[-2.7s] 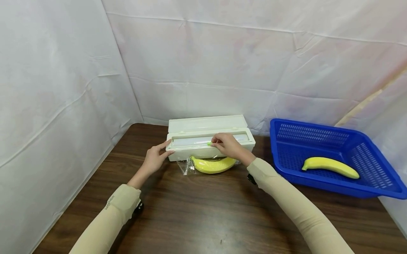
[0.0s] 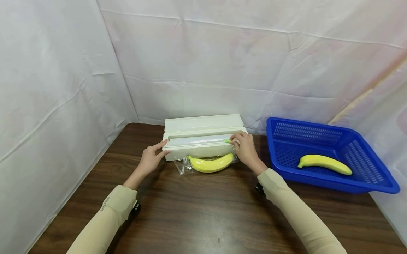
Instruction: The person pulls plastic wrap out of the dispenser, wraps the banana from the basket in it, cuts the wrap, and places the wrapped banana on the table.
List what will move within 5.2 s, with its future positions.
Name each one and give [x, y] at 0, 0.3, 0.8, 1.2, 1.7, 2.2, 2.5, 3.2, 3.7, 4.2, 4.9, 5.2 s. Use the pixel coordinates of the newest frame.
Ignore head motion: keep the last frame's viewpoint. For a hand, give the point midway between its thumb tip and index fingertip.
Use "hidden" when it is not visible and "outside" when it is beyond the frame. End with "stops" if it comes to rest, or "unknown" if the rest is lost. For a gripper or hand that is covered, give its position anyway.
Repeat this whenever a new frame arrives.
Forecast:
green slide cutter: [228, 141] [229, 141] [229, 141] [239, 140] [242, 141] [243, 141] [243, 141] [244, 141] [246, 141] [247, 139] hidden hidden
left hand: [166, 145] [166, 145] [166, 145] [166, 145] [166, 145] [166, 145] [166, 145] [166, 145] [166, 145] [166, 143] [170, 148] [173, 150]
right hand: [229, 142] [231, 142] [232, 141] [240, 141] [244, 141] [245, 141] [246, 140] [247, 140] [250, 141] [252, 141] [243, 144] [243, 145]

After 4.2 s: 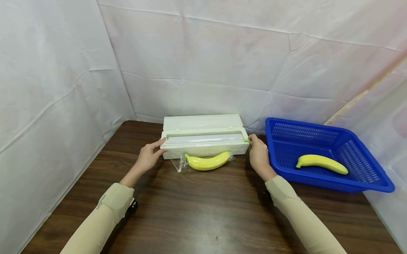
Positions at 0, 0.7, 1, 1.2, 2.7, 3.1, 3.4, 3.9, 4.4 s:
yellow banana: [208, 164] [208, 164] [208, 164] [208, 164] [207, 167] [207, 176] stops
clear plastic wrap sheet: [205, 157] [206, 157] [206, 157] [206, 157] [207, 162] [205, 168] [206, 169] [206, 169] [206, 173]
left hand: [164, 144] [168, 149] [172, 151] [175, 153] [194, 170] [193, 175] [192, 161] [196, 161] [195, 167]
right hand: [251, 141] [242, 144] [242, 145] [239, 147] [219, 167] [221, 172] [220, 163] [212, 160] [214, 167]

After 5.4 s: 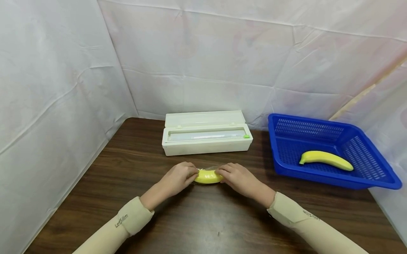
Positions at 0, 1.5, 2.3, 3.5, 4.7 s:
yellow banana: [208, 177] [208, 184] [186, 190] [127, 191] [125, 191]
clear plastic wrap sheet: [208, 175] [209, 183] [187, 190] [129, 190] [126, 190]
left hand: [197, 176] [187, 168] [186, 168] [134, 168] [150, 150]
right hand: [217, 179] [220, 185] [188, 199] [125, 211] [167, 173]

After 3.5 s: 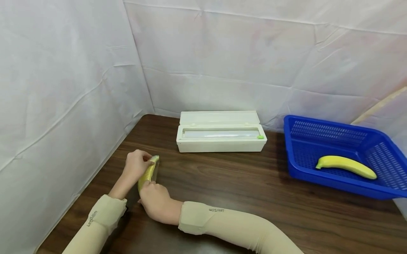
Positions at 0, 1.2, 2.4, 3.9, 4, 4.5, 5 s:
left hand: [151, 162] [166, 146] [186, 140] [186, 137] stops
right hand: [141, 200] [180, 168] [252, 136] [254, 136] [254, 135] [255, 132] [256, 131]

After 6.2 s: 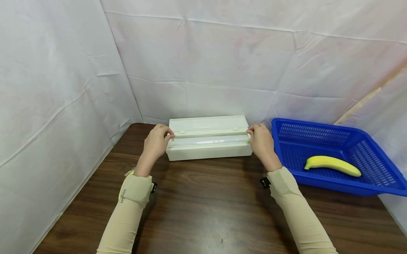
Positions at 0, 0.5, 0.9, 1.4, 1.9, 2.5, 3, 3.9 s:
left hand: [172, 136] [171, 135] [171, 134] [171, 133] [171, 130] stops

